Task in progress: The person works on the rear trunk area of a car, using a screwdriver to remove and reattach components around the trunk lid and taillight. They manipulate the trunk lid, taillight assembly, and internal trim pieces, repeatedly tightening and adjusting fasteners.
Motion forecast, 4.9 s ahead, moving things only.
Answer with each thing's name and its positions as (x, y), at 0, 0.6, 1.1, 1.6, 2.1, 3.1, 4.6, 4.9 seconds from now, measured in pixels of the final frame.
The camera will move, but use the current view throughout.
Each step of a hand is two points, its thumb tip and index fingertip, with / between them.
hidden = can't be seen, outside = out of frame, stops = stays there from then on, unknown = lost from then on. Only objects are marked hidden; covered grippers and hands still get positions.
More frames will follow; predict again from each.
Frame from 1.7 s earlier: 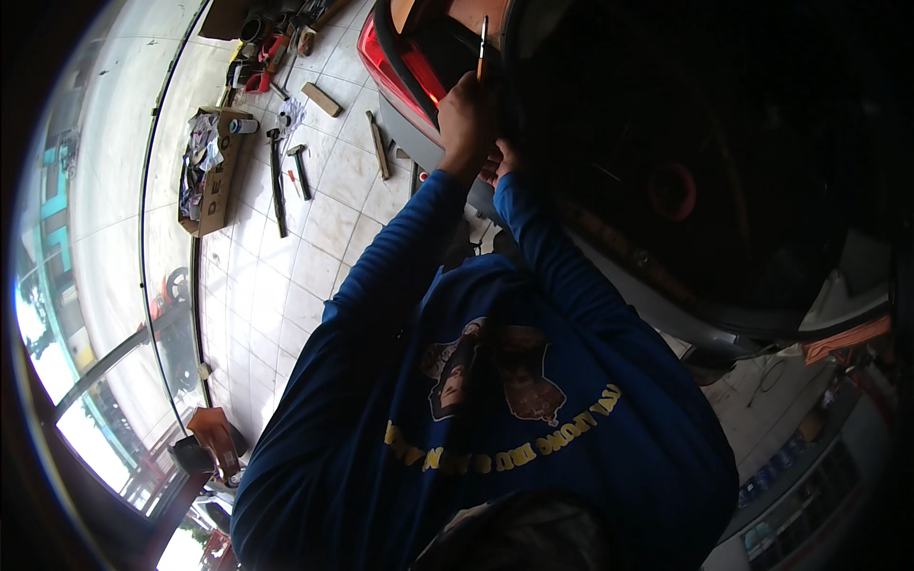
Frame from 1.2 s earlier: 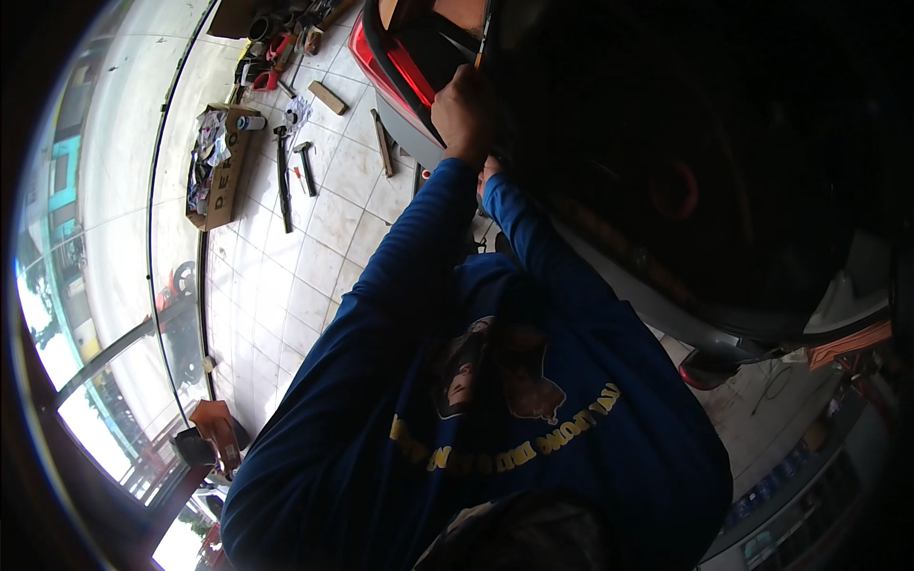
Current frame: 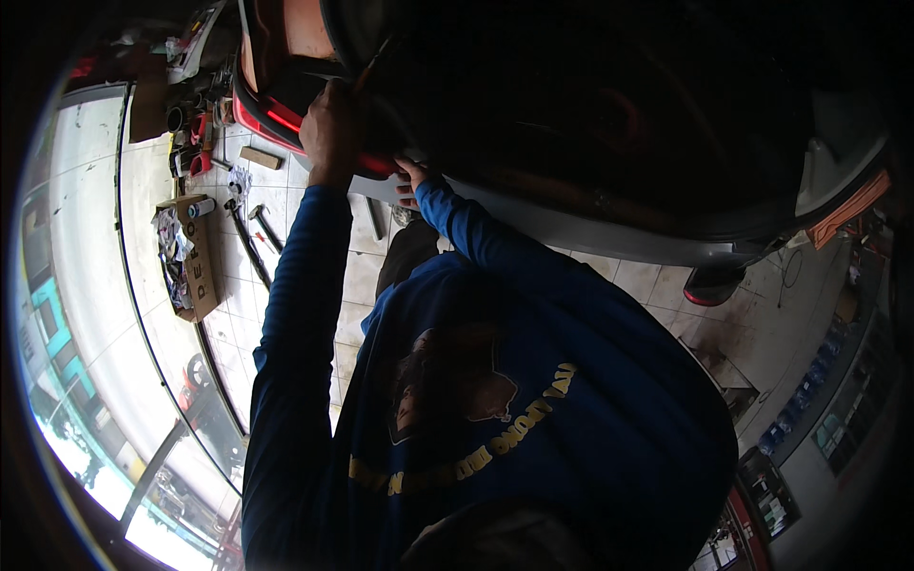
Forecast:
orange-handled screwdriver: (366, 73) (488, 104) (520, 80) (542, 83) stops
left hand: (358, 97)/(346, 98) (497, 129)/(489, 112) (525, 100)/(519, 97) (591, 113)/(585, 116) (568, 67)/(558, 65) (600, 106)/(599, 104) (586, 128)/(586, 124) (596, 108)/(598, 104)
right hand: (393, 156)/(399, 167) (543, 144)/(538, 148) (575, 159)/(582, 157) (623, 173)/(634, 177) stops

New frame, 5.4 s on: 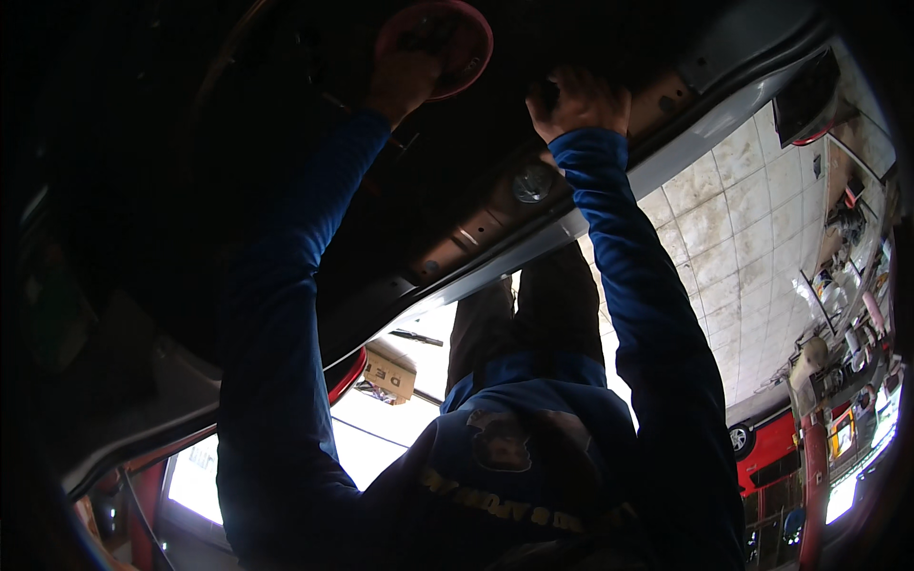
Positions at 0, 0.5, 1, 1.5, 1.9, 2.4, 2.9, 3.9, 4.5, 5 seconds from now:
left hand: (437, 69)/(443, 56) (453, 47)/(453, 22) (446, 44)/(430, 27) (464, 56)/(467, 48) (481, 59)/(481, 49) (443, 37)/(445, 33) (444, 66)/(421, 51) (364, 419)/(363, 388) (397, 399)/(397, 388) (323, 399)/(321, 386)
right hand: (538, 86)/(558, 79) (539, 89)/(556, 78) (540, 88)/(553, 74) (550, 87)/(562, 80) (548, 91)/(560, 82) (549, 90)/(563, 80) (553, 86)/(562, 83) (518, 95)/(527, 70) (365, 343)/(353, 325) (353, 354)/(370, 330)

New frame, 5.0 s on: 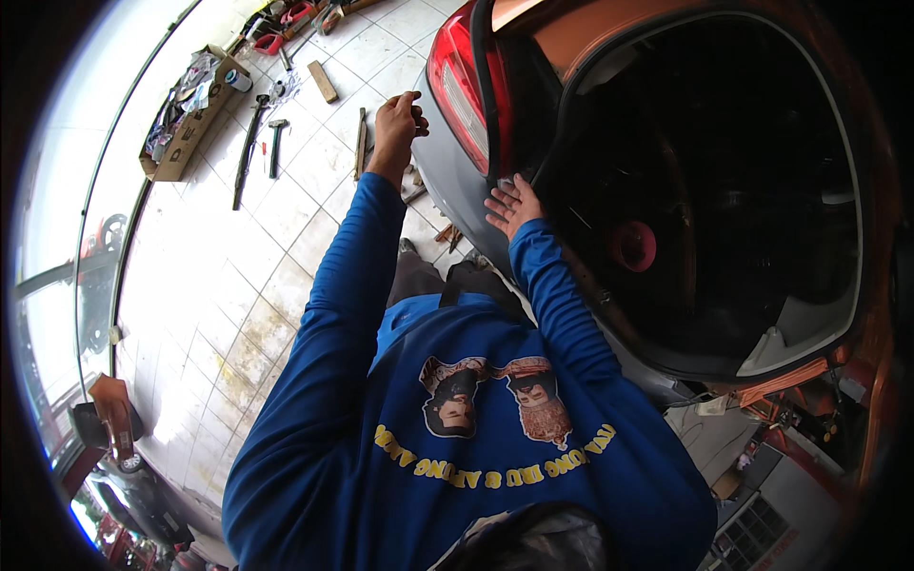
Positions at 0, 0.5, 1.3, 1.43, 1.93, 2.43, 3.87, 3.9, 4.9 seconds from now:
red taillight assembly: (483, 93) (476, 92) (420, 98) (388, 115) (356, 150) (369, 130) (364, 138) stops
left hand: (409, 92)/(422, 95) outside (403, 5)/(414, 8) (359, 29)/(372, 30) (325, 84)/(335, 84) (362, 67)/(371, 70) (365, 213)/(371, 207) (379, 217)/(383, 210) (429, 209)/(437, 212)
right hand: (516, 174)/(503, 183) (510, 180)/(482, 186) (521, 209)/(487, 187) (506, 220)/(461, 203) (459, 214)/(424, 214) (429, 215)/(406, 205) (470, 141)/(492, 129) (472, 146)/(495, 131) (480, 160)/(499, 141)

